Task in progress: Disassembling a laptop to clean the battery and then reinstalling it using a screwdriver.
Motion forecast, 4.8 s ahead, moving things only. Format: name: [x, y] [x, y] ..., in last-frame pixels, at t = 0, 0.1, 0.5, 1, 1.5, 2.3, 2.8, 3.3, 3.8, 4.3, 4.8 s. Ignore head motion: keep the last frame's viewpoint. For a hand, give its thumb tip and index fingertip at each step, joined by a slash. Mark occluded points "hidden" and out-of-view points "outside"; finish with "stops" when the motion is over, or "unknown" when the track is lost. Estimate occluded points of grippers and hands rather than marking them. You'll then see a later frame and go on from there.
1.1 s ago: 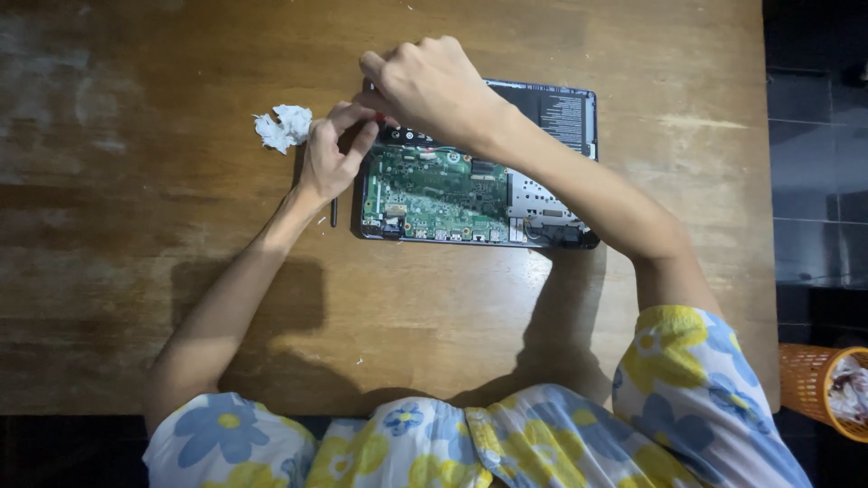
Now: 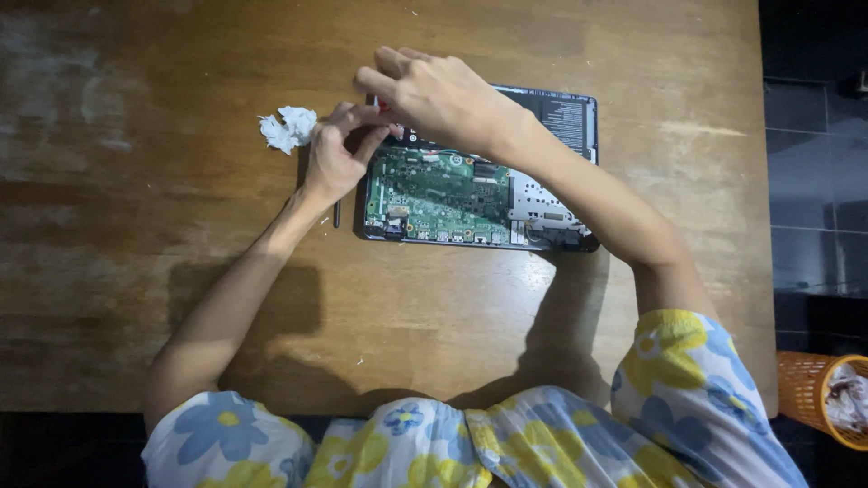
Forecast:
red-handled screwdriver: [384, 106] [383, 106] [381, 110] [381, 101] [379, 108] [386, 99] [388, 111] [384, 99] [433, 100] [498, 114] [503, 121]
left hand: [388, 127]/[393, 128] [393, 131]/[392, 120] [394, 134]/[388, 126] [393, 133]/[388, 127] [393, 130]/[396, 132] [385, 128]/[392, 126] [396, 133]/[388, 121] [393, 129]/[399, 126] [390, 129]/[397, 128] [440, 135]/[446, 137] [454, 154]/[455, 148]
right hand: [388, 108]/[386, 94] [381, 112]/[389, 97] [374, 115]/[392, 97] [366, 122]/[386, 92] [378, 114]/[388, 103] [360, 104]/[396, 90] [378, 98]/[385, 86] [370, 105]/[393, 80] [422, 110]/[435, 98] [490, 122]/[485, 116] [491, 130]/[490, 124]

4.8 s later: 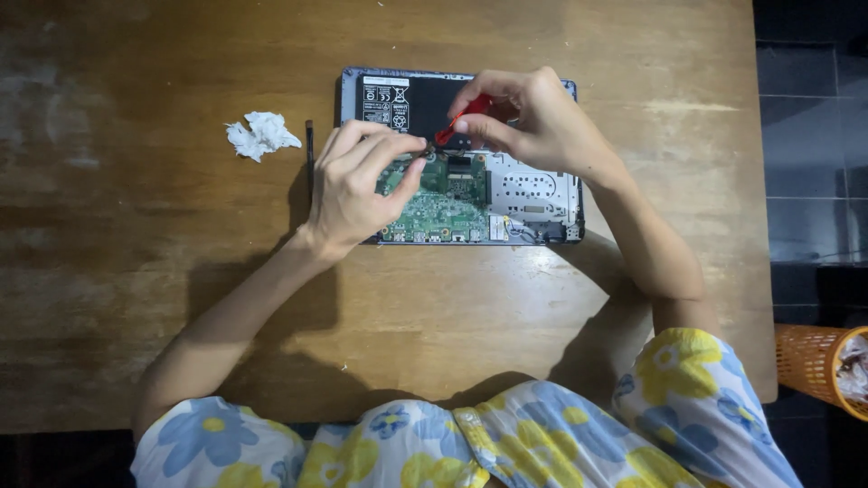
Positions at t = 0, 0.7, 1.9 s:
red-handled screwdriver: [465, 117] [461, 117] [473, 93]
left hand: [419, 154]/[419, 148] [412, 145]/[410, 147] [396, 128]/[394, 119]
right hand: [453, 127]/[453, 121] [445, 121]/[454, 126] [462, 97]/[467, 90]

